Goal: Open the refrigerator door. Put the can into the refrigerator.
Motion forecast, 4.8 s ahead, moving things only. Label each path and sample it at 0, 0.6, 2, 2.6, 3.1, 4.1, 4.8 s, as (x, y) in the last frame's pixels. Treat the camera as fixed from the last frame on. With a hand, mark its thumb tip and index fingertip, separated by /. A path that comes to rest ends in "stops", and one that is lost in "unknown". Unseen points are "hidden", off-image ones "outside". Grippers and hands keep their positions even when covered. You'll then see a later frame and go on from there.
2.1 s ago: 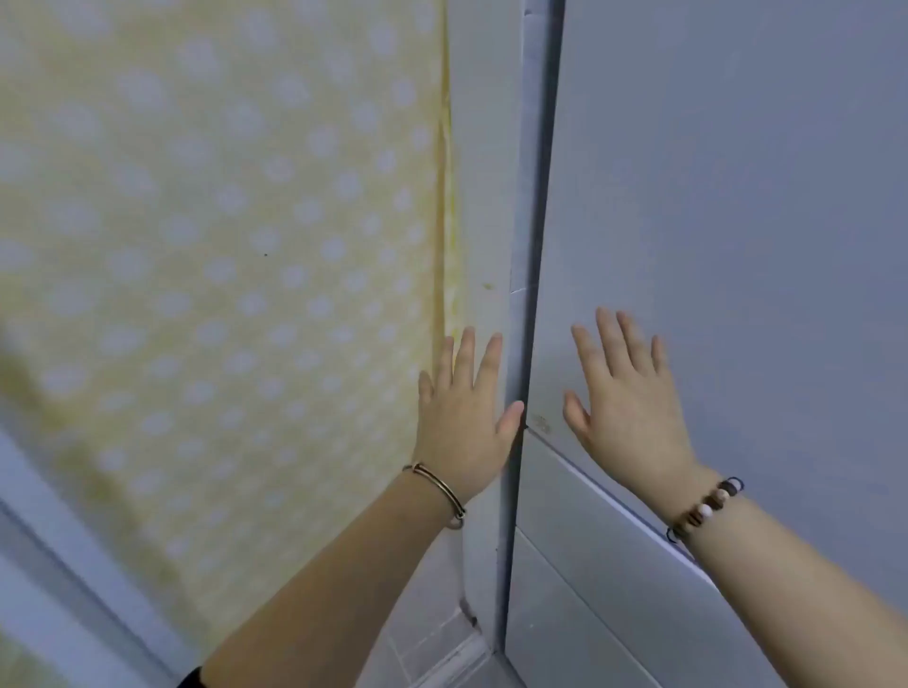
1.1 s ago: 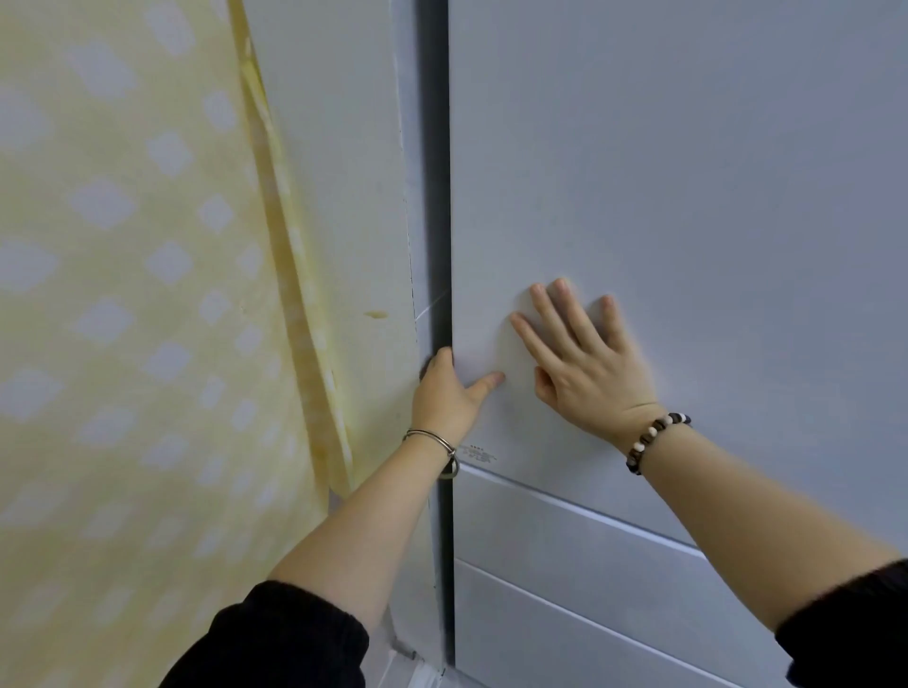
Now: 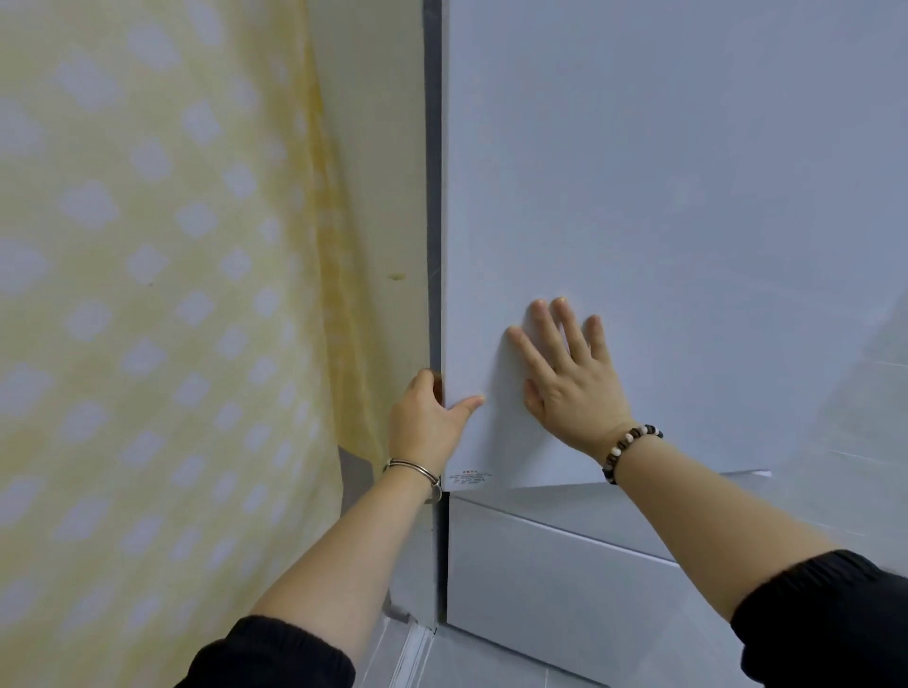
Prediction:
white upper refrigerator door: (660, 234) outside hidden outside outside hidden hidden
left hand: (480, 392)/(440, 396) (554, 618)/(533, 598) outside outside outside unknown
right hand: (535, 371)/(517, 320) (764, 600)/(883, 493) outside outside outside unknown

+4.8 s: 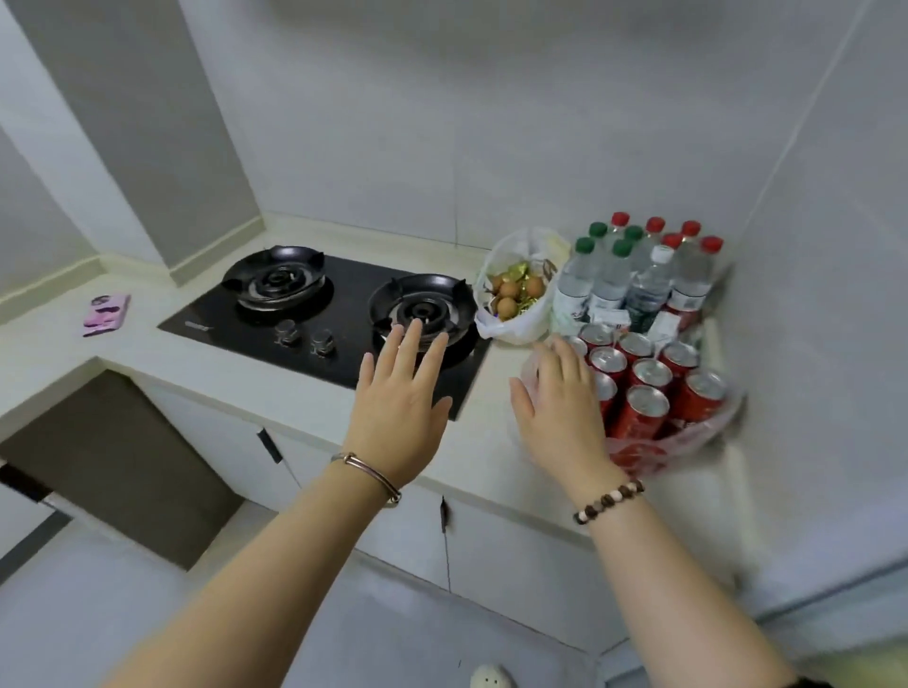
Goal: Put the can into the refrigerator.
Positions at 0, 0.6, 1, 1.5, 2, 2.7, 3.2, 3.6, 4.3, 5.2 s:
red cola can: hidden (557, 381) (555, 385) (554, 362) (447, 331) outside hidden hidden hidden hidden
red cola can: (602, 397) (590, 393) (589, 393) (598, 360) (490, 319) outside hidden hidden hidden hidden
left hand: (445, 393)/(439, 330) (561, 395)/(551, 363) (565, 399)/(548, 371) (567, 377)/(553, 337) (462, 340)/(448, 293) outside unknown
right hand: (515, 377)/(537, 346) (572, 406)/(610, 395) (561, 420)/(610, 406) (571, 361)/(611, 341) (467, 325)/(487, 287) outside unknown

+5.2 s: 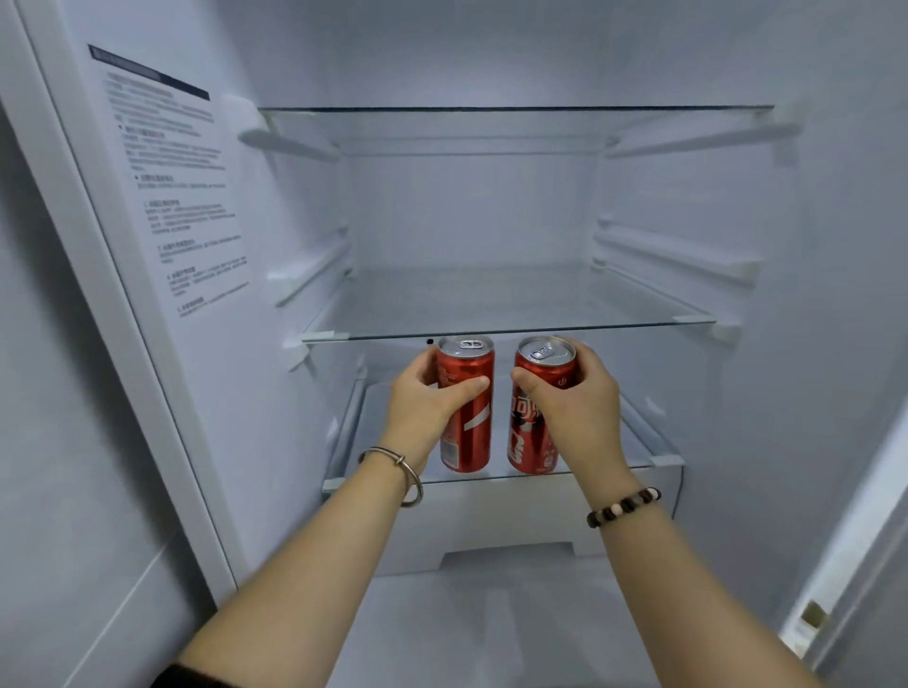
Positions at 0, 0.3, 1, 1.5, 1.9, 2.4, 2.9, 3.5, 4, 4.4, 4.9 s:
red cola can: (465, 404) (448, 399) (423, 388) (393, 368) (389, 351) (385, 333) (385, 329) (387, 329) (384, 328) (384, 327) (387, 334)
red cola can: (539, 406) (519, 399) (506, 386) (475, 375) (455, 358) (436, 338) (430, 330) (429, 329) stops
left hand: (485, 381)/(465, 350) (471, 370)/(453, 345) (449, 403)/(420, 378) (414, 385)/(391, 371) (409, 371)/(393, 365) (398, 354)/(379, 353) (385, 348)/(377, 347) (390, 358)/(373, 345) (387, 352)/(370, 341) (390, 354)/(375, 347) (401, 371)/(398, 368)
right hand: (511, 371)/(544, 339) (494, 362)/(522, 335) (487, 418)/(507, 386) (457, 408)/(477, 380) (437, 393)/(459, 367) (422, 369)/(439, 351) (417, 367)/(433, 363) (429, 362)/(437, 360) (428, 357)/(436, 354) (427, 357)/(437, 355) (431, 375)/(453, 364)

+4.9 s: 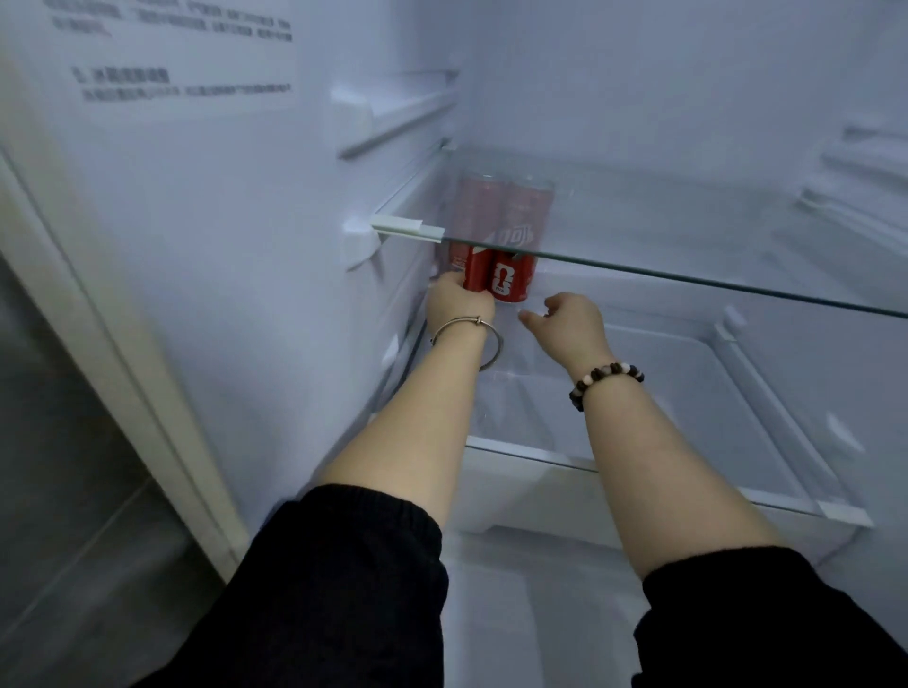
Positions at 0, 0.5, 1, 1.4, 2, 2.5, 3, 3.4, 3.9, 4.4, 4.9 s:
left hand: (485, 291)/(480, 286) (559, 399)/(557, 359) (661, 682)/(676, 618) outside unknown
right hand: (521, 305)/(550, 296) (645, 425)/(662, 398) outside/(807, 676) outside unknown

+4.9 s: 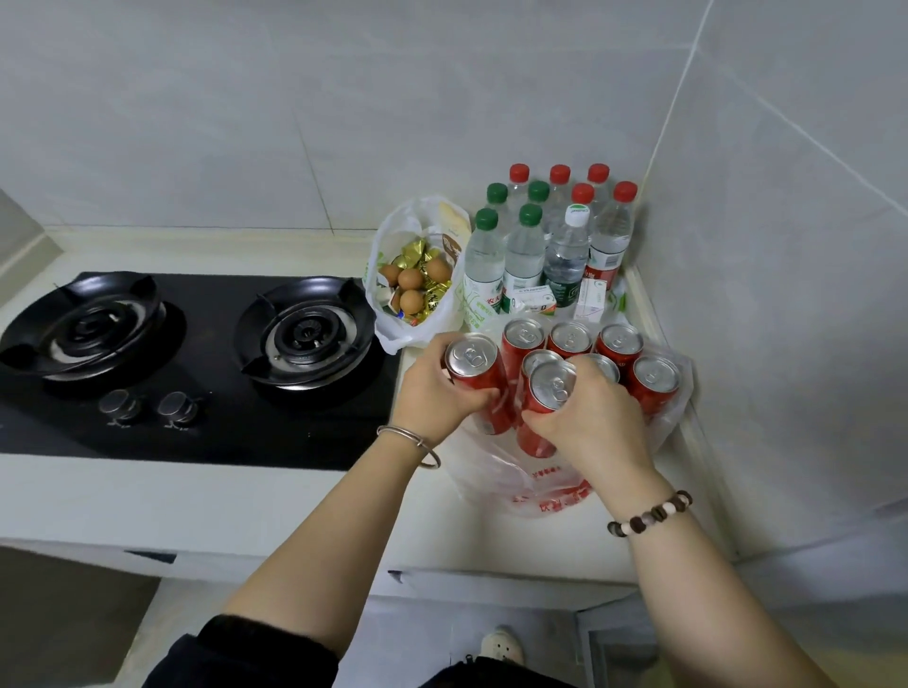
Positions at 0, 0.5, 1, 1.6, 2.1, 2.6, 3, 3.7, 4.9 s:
red cola can: (480, 380) (333, 378) outside hidden hidden hidden hidden hidden hidden
red cola can: (546, 404) (389, 363) (3, 600) hidden hidden hidden hidden hidden hidden
left hand: (496, 393)/(470, 341) (355, 388)/(306, 323) outside unknown
right hand: (522, 404)/(564, 375) (352, 374)/(383, 311) outside unknown

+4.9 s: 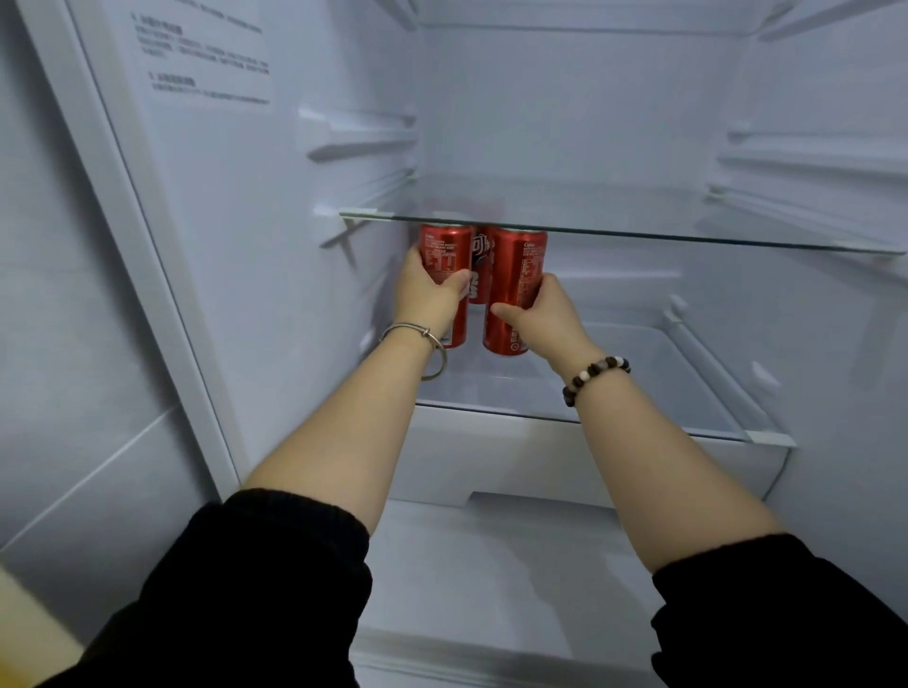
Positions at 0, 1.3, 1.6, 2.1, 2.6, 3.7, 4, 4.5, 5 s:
red cola can: (444, 281) (433, 262) (435, 261) (436, 261) (433, 263) (433, 263) (433, 263) hidden hidden
red cola can: (514, 289) (476, 266) (476, 263) (477, 264) (477, 266) (477, 266) (477, 266) hidden hidden
left hand: (466, 271)/(441, 249) (442, 280)/(423, 268) (435, 290)/(411, 263) (436, 289)/(423, 273) (445, 291)/(421, 287) outside outside unknown
right hand: (491, 300)/(519, 278) (461, 278)/(485, 262) (469, 286)/(483, 265) (470, 289)/(495, 266) (490, 295)/(519, 286) outside unknown

